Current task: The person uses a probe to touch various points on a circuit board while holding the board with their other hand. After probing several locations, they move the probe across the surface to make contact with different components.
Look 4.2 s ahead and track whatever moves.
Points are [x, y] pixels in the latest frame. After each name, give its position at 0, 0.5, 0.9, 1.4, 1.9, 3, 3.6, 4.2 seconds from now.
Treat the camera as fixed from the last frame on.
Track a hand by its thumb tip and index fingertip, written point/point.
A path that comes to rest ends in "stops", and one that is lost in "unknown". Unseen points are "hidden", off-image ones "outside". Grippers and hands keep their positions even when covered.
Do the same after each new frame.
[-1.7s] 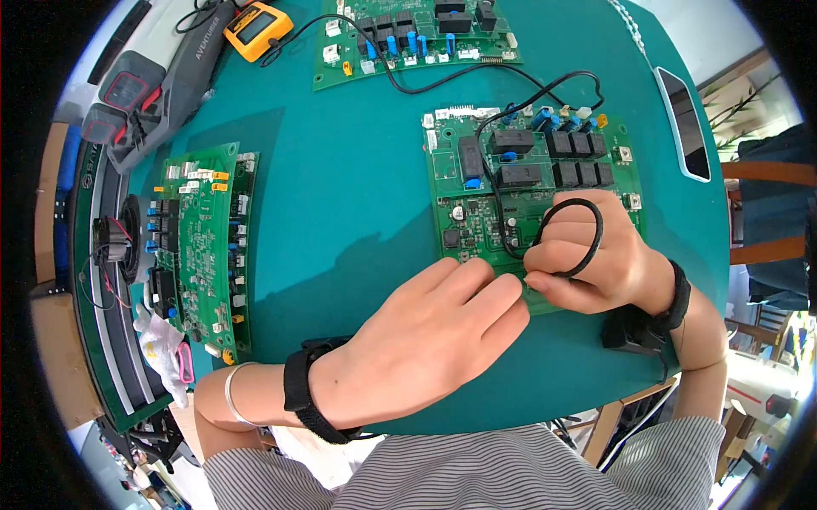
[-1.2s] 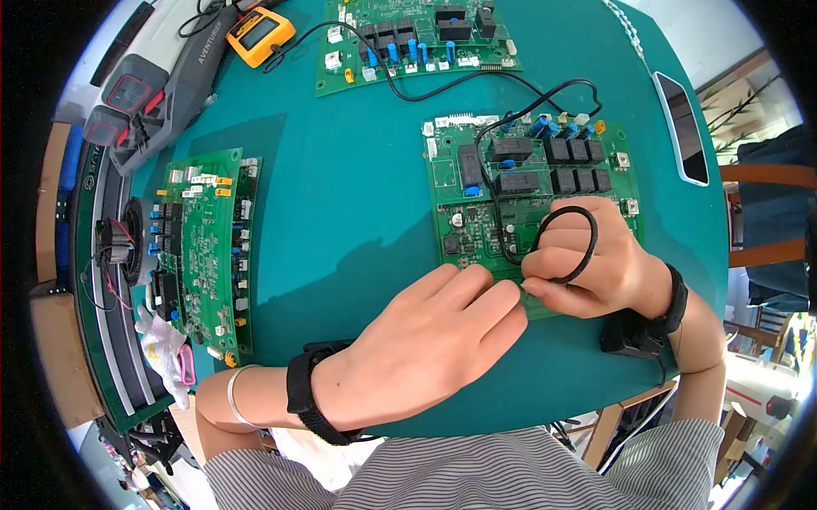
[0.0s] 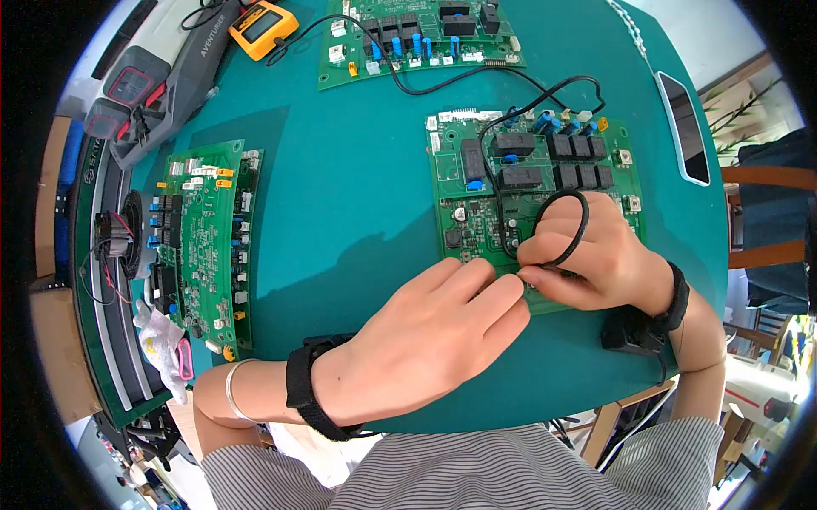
black test probe with cable: [549, 265] [558, 275] [562, 278] [560, 276] [559, 271] [572, 282] [572, 275] [580, 254]
right hand: [519, 276]/[528, 259] [520, 278]/[538, 266] [522, 275]/[541, 269] [521, 277]/[539, 268] [521, 277]/[536, 266] [536, 285]/[541, 278] [542, 286]/[549, 286] [545, 266]/[550, 261]

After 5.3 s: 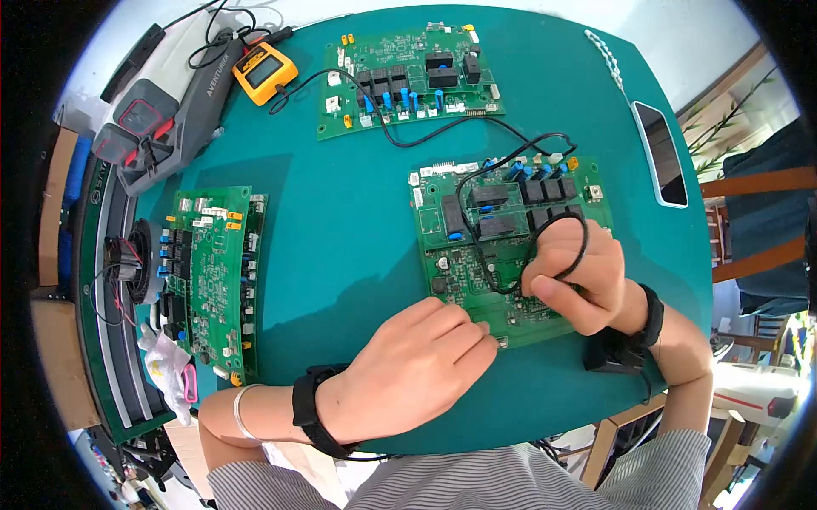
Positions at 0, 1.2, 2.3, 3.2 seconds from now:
black test probe with cable: [557, 278] [542, 293] [546, 291] [542, 298]
right hand: [525, 290]/[533, 286] [512, 303]/[520, 297] [513, 298]/[524, 294] [510, 303]/[523, 296]

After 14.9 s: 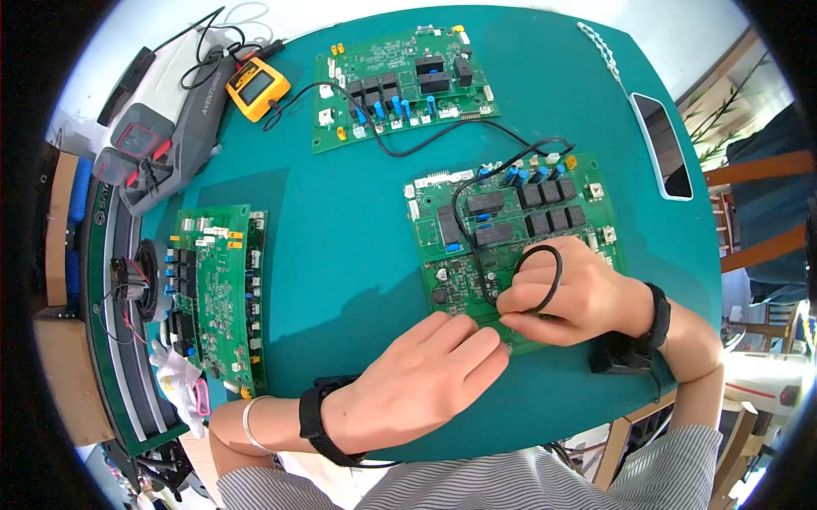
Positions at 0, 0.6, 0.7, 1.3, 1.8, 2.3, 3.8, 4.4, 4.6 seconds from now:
black test probe with cable: [530, 312] [534, 317] [534, 317] [535, 320] [536, 319] [542, 317] [538, 318] [540, 300] [551, 294]
right hand: [502, 323]/[515, 310] [502, 327]/[514, 313] [502, 326]/[515, 313] [501, 324]/[516, 314] [500, 326]/[515, 313] [502, 325]/[514, 314] [501, 327]/[514, 313] [507, 308]/[518, 301] [513, 304]/[523, 298]

